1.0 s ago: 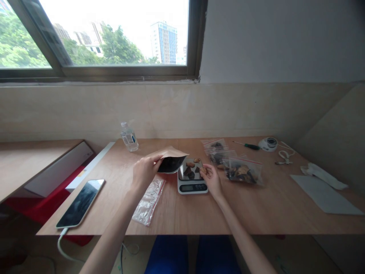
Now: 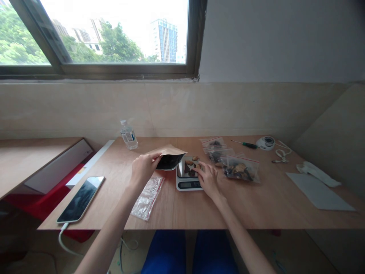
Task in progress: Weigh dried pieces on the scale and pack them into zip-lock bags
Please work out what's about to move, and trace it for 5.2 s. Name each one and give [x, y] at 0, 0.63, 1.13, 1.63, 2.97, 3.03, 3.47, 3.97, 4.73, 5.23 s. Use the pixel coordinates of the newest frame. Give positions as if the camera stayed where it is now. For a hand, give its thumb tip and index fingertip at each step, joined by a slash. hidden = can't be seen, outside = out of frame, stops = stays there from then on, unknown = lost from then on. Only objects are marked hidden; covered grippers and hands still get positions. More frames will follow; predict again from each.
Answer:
brown paper pouch with red label: [168, 156] [164, 159] [164, 163] [163, 161] [161, 156] [160, 154] [160, 155] [161, 157] [162, 158] [163, 161]
left hand: [161, 156]/[160, 154] [159, 168]/[160, 163] [159, 173]/[161, 166] [156, 168]/[157, 163] [153, 163]/[154, 158] [152, 162]/[153, 157] [152, 164]/[153, 158] [153, 165]/[154, 160] [156, 168]/[157, 162] [158, 172]/[159, 165]

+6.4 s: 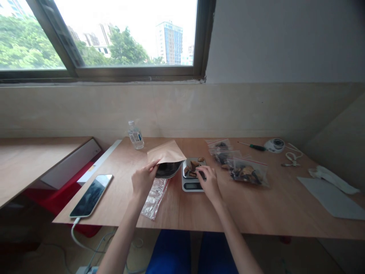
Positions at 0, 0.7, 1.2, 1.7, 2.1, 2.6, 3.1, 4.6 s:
left hand: [157, 165]/[157, 160] [164, 168]/[164, 163] [163, 174]/[164, 168] [165, 172]/[166, 166] [161, 163]/[161, 158] [157, 151]/[156, 149] [156, 152]/[154, 150] [155, 150]/[153, 148]
right hand: [198, 173]/[195, 171] [177, 187]/[167, 180] unknown

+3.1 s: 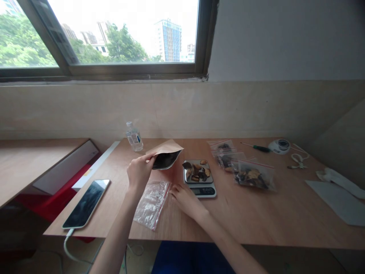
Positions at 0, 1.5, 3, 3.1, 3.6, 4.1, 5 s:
brown paper pouch with red label: [165, 154] [165, 154] [169, 165] [168, 164] [168, 162] [162, 154] [160, 155]
left hand: [156, 156]/[154, 154] [155, 154]/[153, 152] [165, 176]/[166, 172] [165, 175]/[165, 170] [158, 162]/[159, 160] [150, 132]/[151, 128] [156, 198]/[159, 194]
right hand: [174, 194]/[170, 195] [221, 197]/[214, 192] [166, 180]/[161, 175] [169, 184]/[164, 174] [192, 185]/[193, 178] [205, 169]/[205, 167] [200, 156]/[196, 156]

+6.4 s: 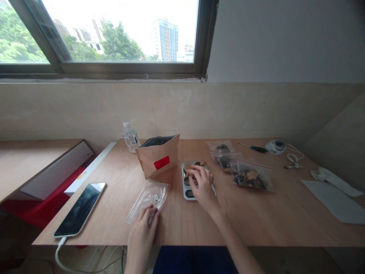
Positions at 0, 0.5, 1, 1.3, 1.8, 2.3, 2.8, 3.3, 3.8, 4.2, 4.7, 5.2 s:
clear zip-lock bag: [149, 202] [164, 203] [177, 215] [181, 213] [200, 211] [187, 196] [185, 197] [188, 200] [182, 196] [181, 198] [182, 199] [184, 201]
bunch of dried brown pieces: [196, 171] [196, 171] [196, 171] [196, 171] [196, 171] [196, 171] [196, 171] [196, 171] [196, 171] [195, 173] [198, 174] [187, 189]
left hand: [158, 213]/[158, 212] [164, 218]/[162, 216] [166, 219]/[163, 222] [154, 212]/[149, 207] [164, 205]/[167, 206] [172, 188]/[173, 192] [174, 188]/[176, 196] [178, 188]/[182, 191] [169, 190]/[173, 194] [169, 191]/[172, 191] [171, 190]/[175, 194] [174, 191]/[177, 198]
right hand: [191, 177]/[186, 173] [168, 215]/[167, 209] [185, 207]/[180, 214] [187, 213]/[187, 224] [198, 204]/[189, 215] [202, 176]/[204, 168] [215, 172]/[211, 170] [182, 185]/[178, 185] [195, 178]/[189, 174] [198, 179]/[195, 173] [203, 176]/[201, 173] [185, 188]/[182, 185]

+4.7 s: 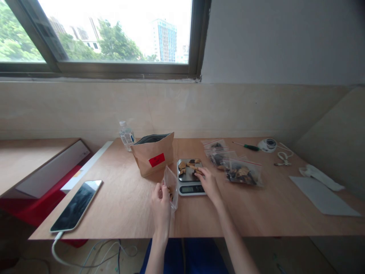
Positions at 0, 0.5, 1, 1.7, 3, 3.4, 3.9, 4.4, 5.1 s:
clear zip-lock bag: [170, 187] [173, 189] [172, 188] [173, 188] [174, 193] stops
bunch of dried brown pieces: [191, 170] [178, 182] [173, 192] [173, 191] [173, 199] [172, 199] [172, 202] [172, 200] [175, 200]
left hand: [165, 185]/[169, 190] [168, 186]/[171, 193] [167, 186]/[171, 192] [168, 185]/[172, 192] [167, 189]/[172, 196] [167, 190]/[172, 196] [166, 190]/[171, 195] [166, 190]/[171, 196] [170, 189]/[175, 193]
right hand: [197, 173]/[195, 170] [178, 183]/[176, 181] [182, 173]/[179, 171] [180, 171]/[180, 165] [181, 170]/[179, 164] [182, 168]/[179, 165] [177, 167]/[175, 162] [191, 165]/[190, 162] [177, 177]/[175, 172]

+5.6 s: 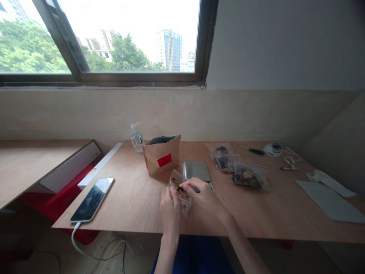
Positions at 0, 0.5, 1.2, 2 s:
clear zip-lock bag: [181, 193] [187, 189] [193, 197] [196, 198]
bunch of dried brown pieces: [182, 193] [188, 193] [194, 200] [196, 200]
left hand: [172, 188]/[178, 193] [170, 189]/[171, 184] [179, 185]/[183, 190] [178, 186]/[180, 186]
right hand: [186, 186]/[181, 189] [198, 185]/[191, 183] [212, 184]/[206, 188] [215, 185]/[210, 185]

